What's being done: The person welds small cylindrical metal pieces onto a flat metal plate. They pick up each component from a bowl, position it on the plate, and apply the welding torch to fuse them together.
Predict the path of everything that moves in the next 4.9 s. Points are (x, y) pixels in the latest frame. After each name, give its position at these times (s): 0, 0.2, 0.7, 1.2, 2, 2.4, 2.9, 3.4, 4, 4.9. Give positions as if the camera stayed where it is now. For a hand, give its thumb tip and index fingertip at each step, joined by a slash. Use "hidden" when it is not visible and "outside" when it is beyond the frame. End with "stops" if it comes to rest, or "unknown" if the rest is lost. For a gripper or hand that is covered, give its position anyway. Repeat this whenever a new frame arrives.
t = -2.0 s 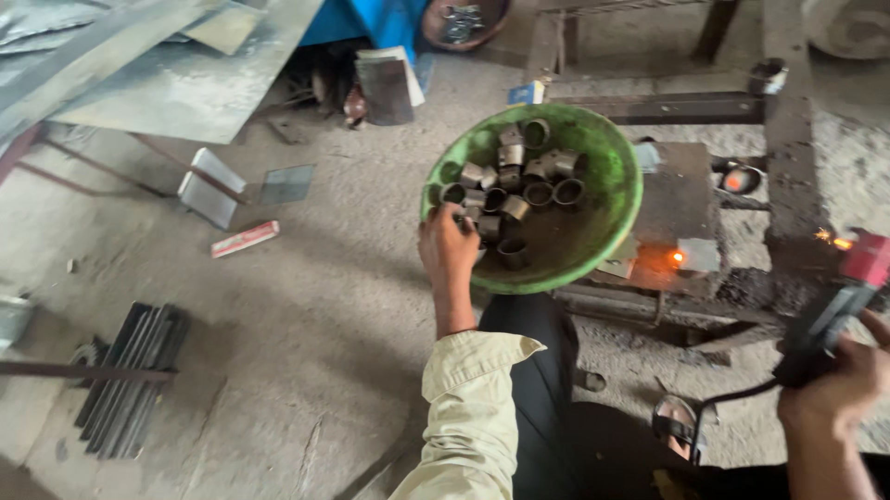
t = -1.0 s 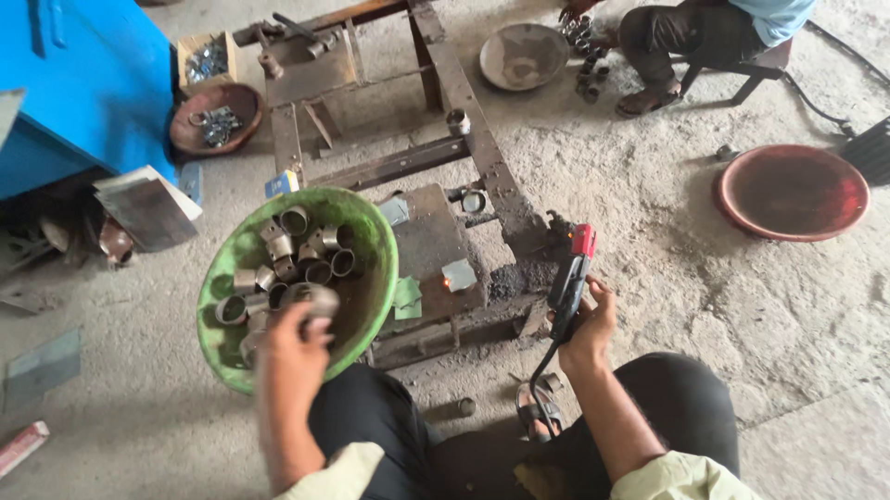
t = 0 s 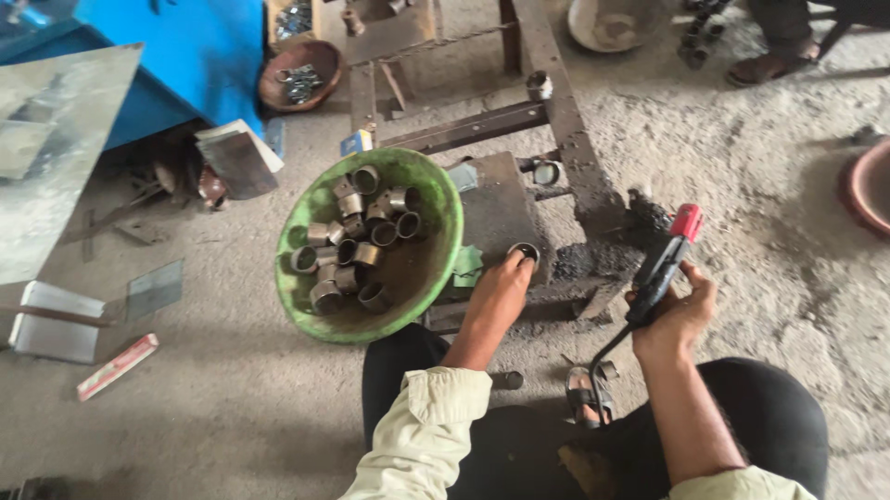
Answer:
red and black welding electrode holder: (665, 264) (678, 266) (661, 268) (659, 269) (657, 270) (629, 266) (573, 271) (566, 271) stops
small square metal plate: hidden hidden (464, 261) (487, 266) (529, 252) (529, 252) (529, 249) (527, 250) (528, 246) hidden
left hand: (523, 275)/(529, 267) (518, 275)/(516, 251) (465, 285)/(464, 264) (490, 287)/(472, 253) (529, 268)/(508, 237) (525, 268)/(506, 237) (524, 270)/(517, 251) (520, 273)/(520, 254) (517, 268)/(521, 255) (513, 271)/(512, 267)
right hand: (701, 274)/(677, 259) (664, 267)/(685, 265) (645, 264)/(663, 264) (646, 263)/(660, 266) (643, 268)/(661, 268) (617, 286)/(630, 259) (551, 304)/(593, 265) (541, 305)/(582, 264) stops

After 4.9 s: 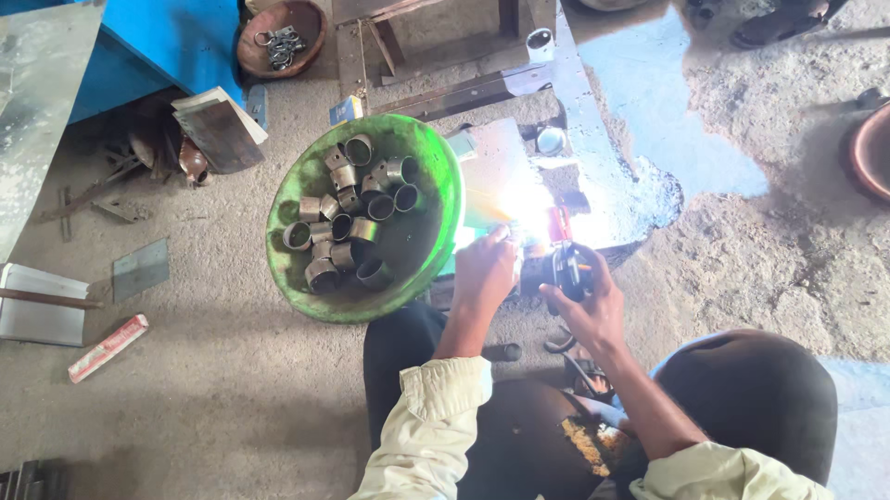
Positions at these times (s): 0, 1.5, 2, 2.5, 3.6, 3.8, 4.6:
red and black welding electrode holder: (563, 256) (564, 254) (563, 252) (566, 254) (593, 252) (626, 244) (754, 236)
left hand: (510, 255)/(510, 251) (517, 248)/(514, 245) (519, 246)/(517, 237) (516, 250)/(519, 240) (491, 234)/(481, 227) (474, 248)/(465, 244) (388, 229)/(389, 210)
right hand: (546, 290)/(577, 247) (549, 289)/(573, 245) (550, 283)/(579, 243) (550, 285)/(576, 241) (628, 259)/(584, 248) (647, 253)/(605, 243) (741, 239)/(727, 240)

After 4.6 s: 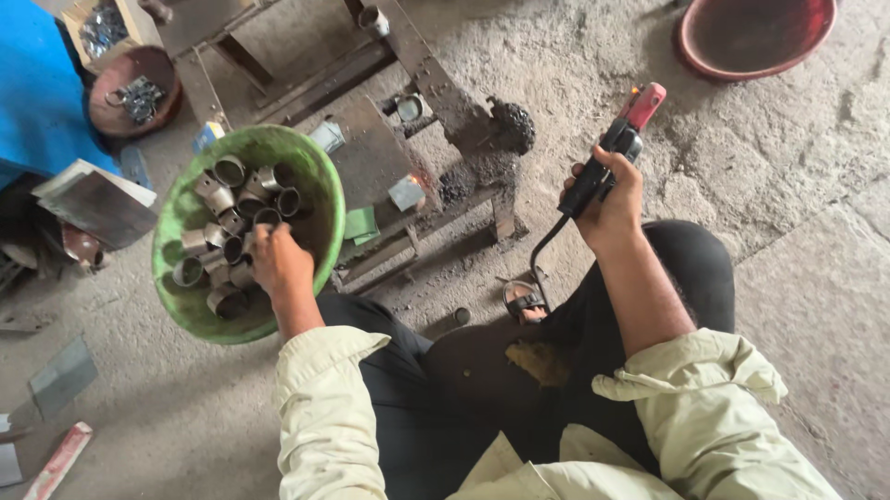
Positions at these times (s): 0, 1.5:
red and black welding electrode holder: (612, 149) (569, 166)
short metal cylinder: (266, 222) (207, 383)
left hand: (292, 245)/(288, 226) (215, 373)/(203, 372)
right hand: (601, 155)/(594, 160) (558, 176)/(546, 176)

